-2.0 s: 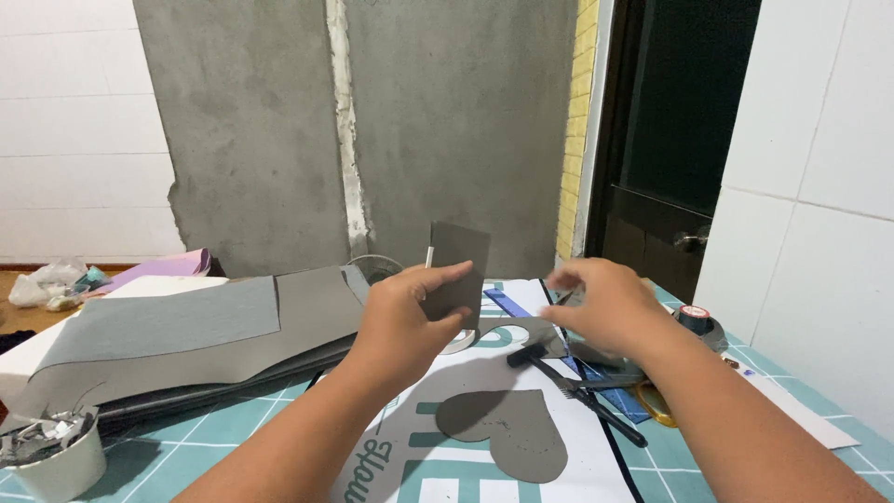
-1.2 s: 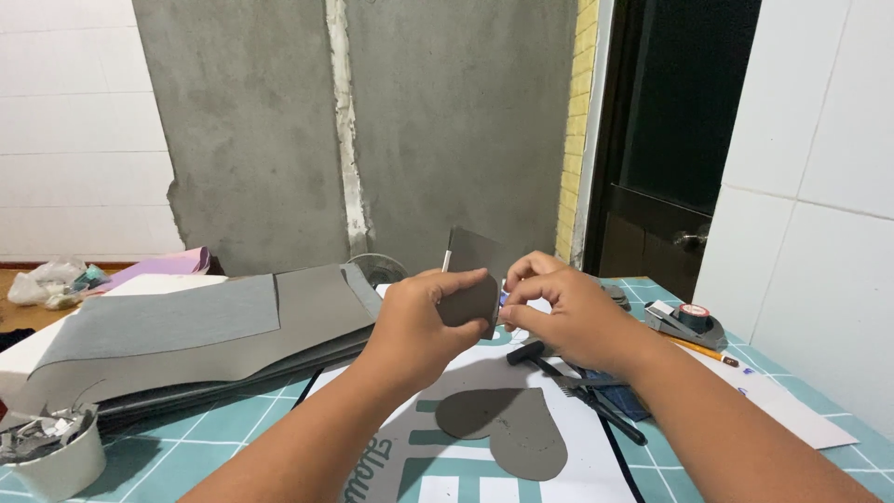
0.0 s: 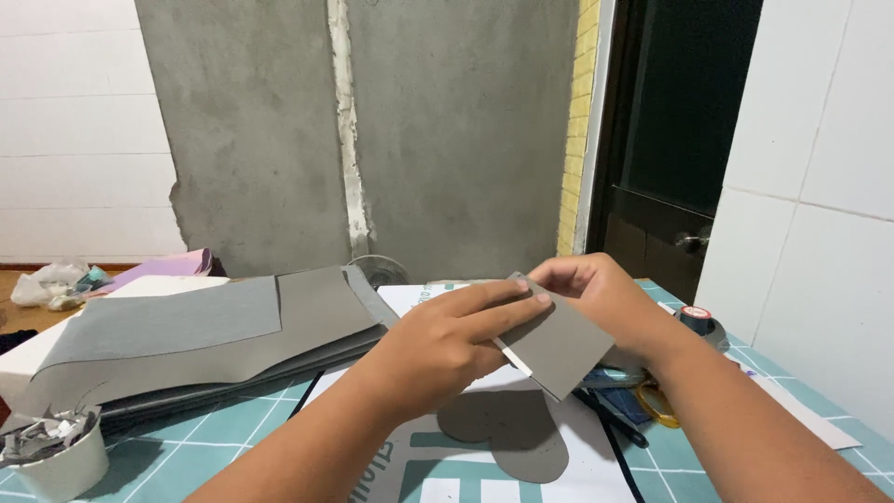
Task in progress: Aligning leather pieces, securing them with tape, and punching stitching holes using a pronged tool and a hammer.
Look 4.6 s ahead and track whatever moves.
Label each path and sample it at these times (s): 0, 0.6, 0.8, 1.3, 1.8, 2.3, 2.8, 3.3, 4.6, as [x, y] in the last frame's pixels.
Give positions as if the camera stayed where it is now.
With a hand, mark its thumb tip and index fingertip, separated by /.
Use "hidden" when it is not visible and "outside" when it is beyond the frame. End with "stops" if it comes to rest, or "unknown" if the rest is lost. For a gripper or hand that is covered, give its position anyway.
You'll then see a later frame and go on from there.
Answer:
rectangular grey leather piece with white tape strip: [553, 338] [535, 375] [531, 375] [522, 375] [523, 373] [506, 341] [504, 271] [509, 265] [511, 271]
left hand: [511, 343]/[488, 357] [500, 327]/[515, 315] [505, 334]/[513, 327] [489, 333]/[497, 323] [495, 327]/[503, 326] [472, 317]/[478, 307] [463, 291]/[462, 241] [468, 297]/[427, 232] [469, 290]/[489, 285]
right hand: [525, 297]/[517, 301] [513, 335]/[507, 332] [511, 340]/[508, 337] [517, 322]/[511, 330] [520, 320]/[517, 331] [525, 321]/[521, 333] [528, 315]/[529, 357] [538, 279]/[548, 291] [538, 278]/[539, 281]

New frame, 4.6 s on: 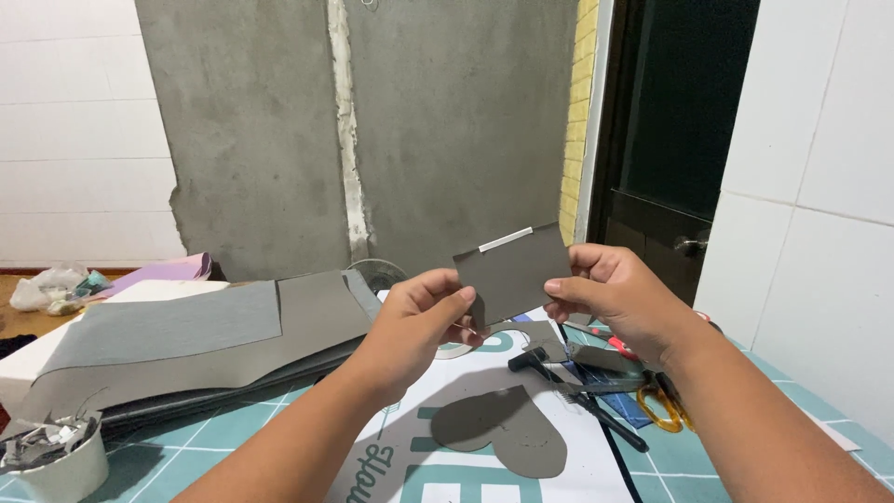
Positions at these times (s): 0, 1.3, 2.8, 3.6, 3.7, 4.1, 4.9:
rectangular grey leather piece with white tape strip: [513, 275] [510, 296] [528, 294] [528, 389] [530, 389] [548, 406] [538, 405]
heart-shaped grey leather piece: [506, 425] [506, 425] [506, 425] [508, 439] [510, 441] [537, 455] [542, 461]
left hand: [471, 294]/[490, 290] [482, 328]/[491, 306] [489, 352]/[507, 319] [474, 430]/[476, 422] [472, 438]/[476, 418] [504, 458]/[484, 427] [511, 460]/[492, 358]
right hand: [540, 282]/[540, 286] [546, 307]/[541, 304] [547, 317]/[524, 297] [547, 357]/[542, 355] [548, 358]/[543, 355] [555, 374]/[544, 367] [557, 393]/[544, 378]

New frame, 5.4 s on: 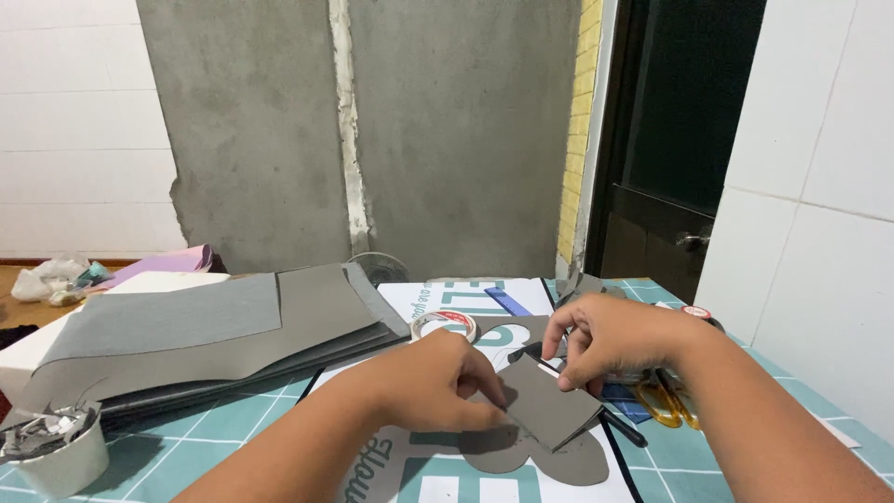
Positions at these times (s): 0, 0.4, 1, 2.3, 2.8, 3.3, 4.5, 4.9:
rectangular grey leather piece with white tape strip: [548, 401] [545, 403] [537, 414] [551, 422] [582, 431] [567, 434] [550, 436] [549, 435]
metal pronged stitching chisel: hidden hidden hidden [559, 323] [580, 291] [573, 408] [563, 413] [557, 413]
left hand: [504, 419]/[499, 414] [479, 401]/[496, 400] [474, 408]/[473, 418] [521, 409]/[501, 430] [561, 440]/[550, 452] [545, 434]/[544, 447] [516, 455]/[530, 454] [515, 452]/[530, 452]
right hand: [558, 386]/[549, 365] [578, 325]/[584, 337] [555, 373]/[585, 366] [561, 314]/[563, 315] [570, 281]/[569, 294] [558, 398]/[564, 408] [551, 419]/[552, 433] [547, 417]/[551, 436]

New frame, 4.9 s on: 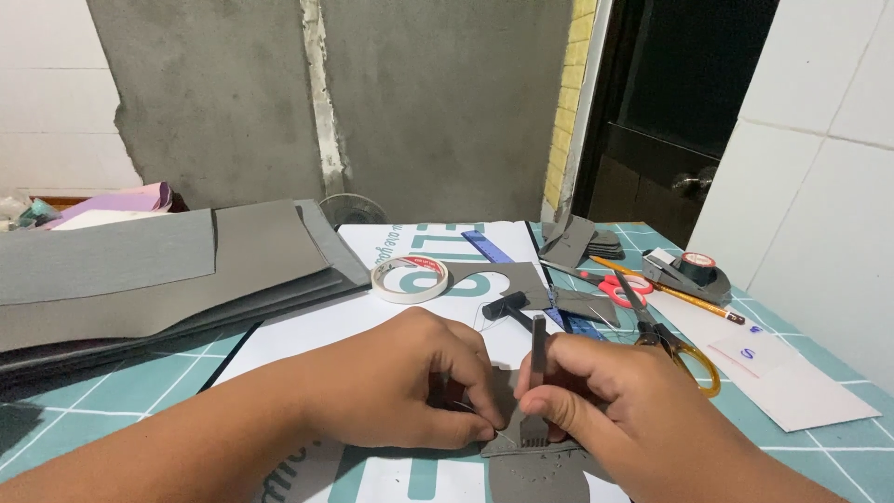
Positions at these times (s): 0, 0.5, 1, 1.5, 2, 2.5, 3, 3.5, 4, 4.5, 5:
rectangular grey leather piece with white tape strip: [525, 414] [525, 414] [524, 412] [525, 412] [523, 413] [522, 413] [515, 410] [501, 346] [479, 319] stops
metal pronged stitching chisel: [536, 381] [537, 383] [538, 384] [524, 385] [534, 382] [541, 383] [555, 414] [535, 429] [562, 441] [628, 373] [618, 394]
left hand: [480, 435]/[501, 435] [483, 437]/[500, 438] [493, 464]/[498, 434] [492, 464]/[496, 428] [491, 467]/[498, 433] [498, 465]/[498, 438] [493, 396]/[534, 369] [481, 346]/[483, 351] [478, 309]/[505, 283] [471, 282]/[485, 275] [454, 267]/[471, 275]
right hand: [524, 388]/[528, 409] [521, 392]/[525, 413] [521, 396]/[522, 417] [515, 400]/[533, 429] [523, 399]/[517, 415] [534, 414]/[521, 418] [538, 440]/[531, 442] [539, 449]/[509, 427] [564, 436]/[516, 376] [568, 368]/[550, 362] [585, 394]/[559, 342]

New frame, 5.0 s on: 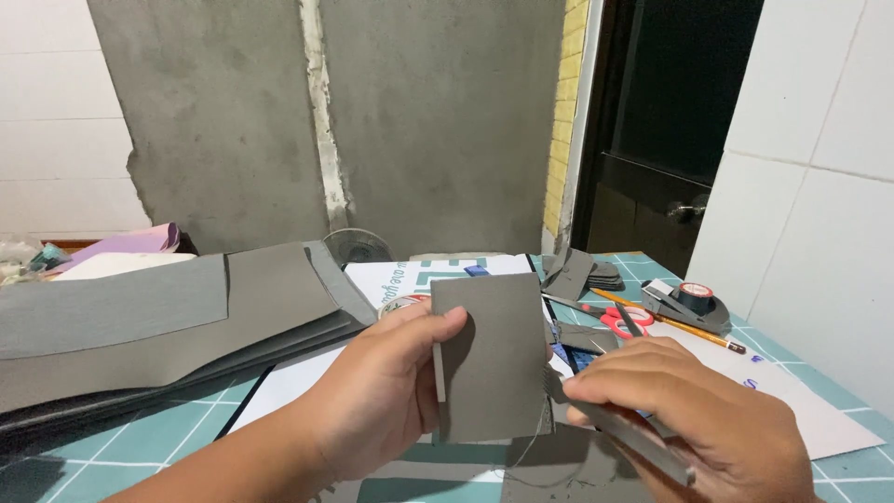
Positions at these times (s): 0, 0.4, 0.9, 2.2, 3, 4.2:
rectangular grey leather piece with white tape strip: [490, 358] [487, 352] [483, 349] [491, 361] [508, 433] [528, 442]
metal pronged stitching chisel: [622, 430] [605, 444] [599, 443] [609, 443] [573, 396] [570, 374]
left hand: [459, 310]/[475, 317] [448, 302]/[468, 316] [445, 299]/[479, 305] [455, 307]/[479, 319] [521, 392]/[513, 304] [512, 479]/[510, 489]
right hand: [590, 431]/[562, 380] [612, 424]/[569, 393] [609, 443]/[567, 402] [586, 433]/[562, 396] [549, 423]/[544, 418] [550, 407]/[543, 394]

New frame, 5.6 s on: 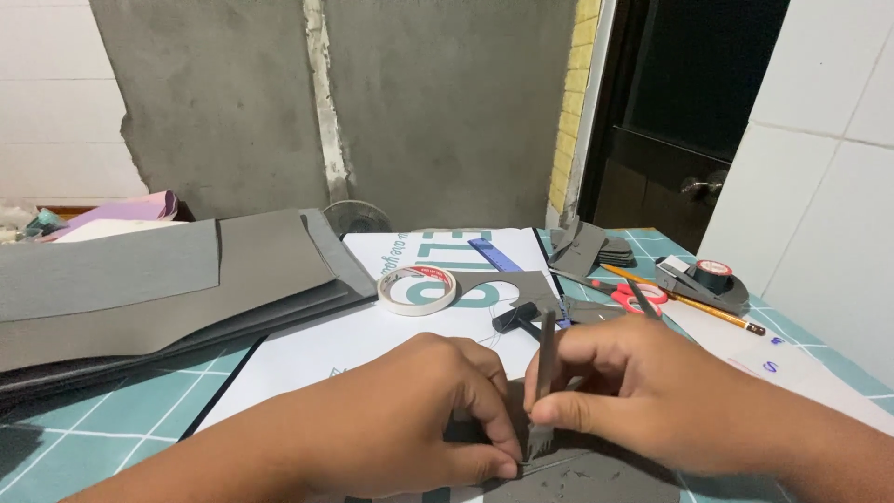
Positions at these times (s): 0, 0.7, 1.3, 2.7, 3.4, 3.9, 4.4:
metal pronged stitching chisel: [543, 380] [550, 394] [553, 395] [550, 402] [538, 404] [546, 400] [548, 398]
right hand: [531, 411]/[530, 421] [543, 424]/[539, 431] [541, 425]/[542, 438] [542, 436]/[537, 445] [532, 447]/[557, 459] [539, 441]/[544, 451] [538, 439]/[546, 446]

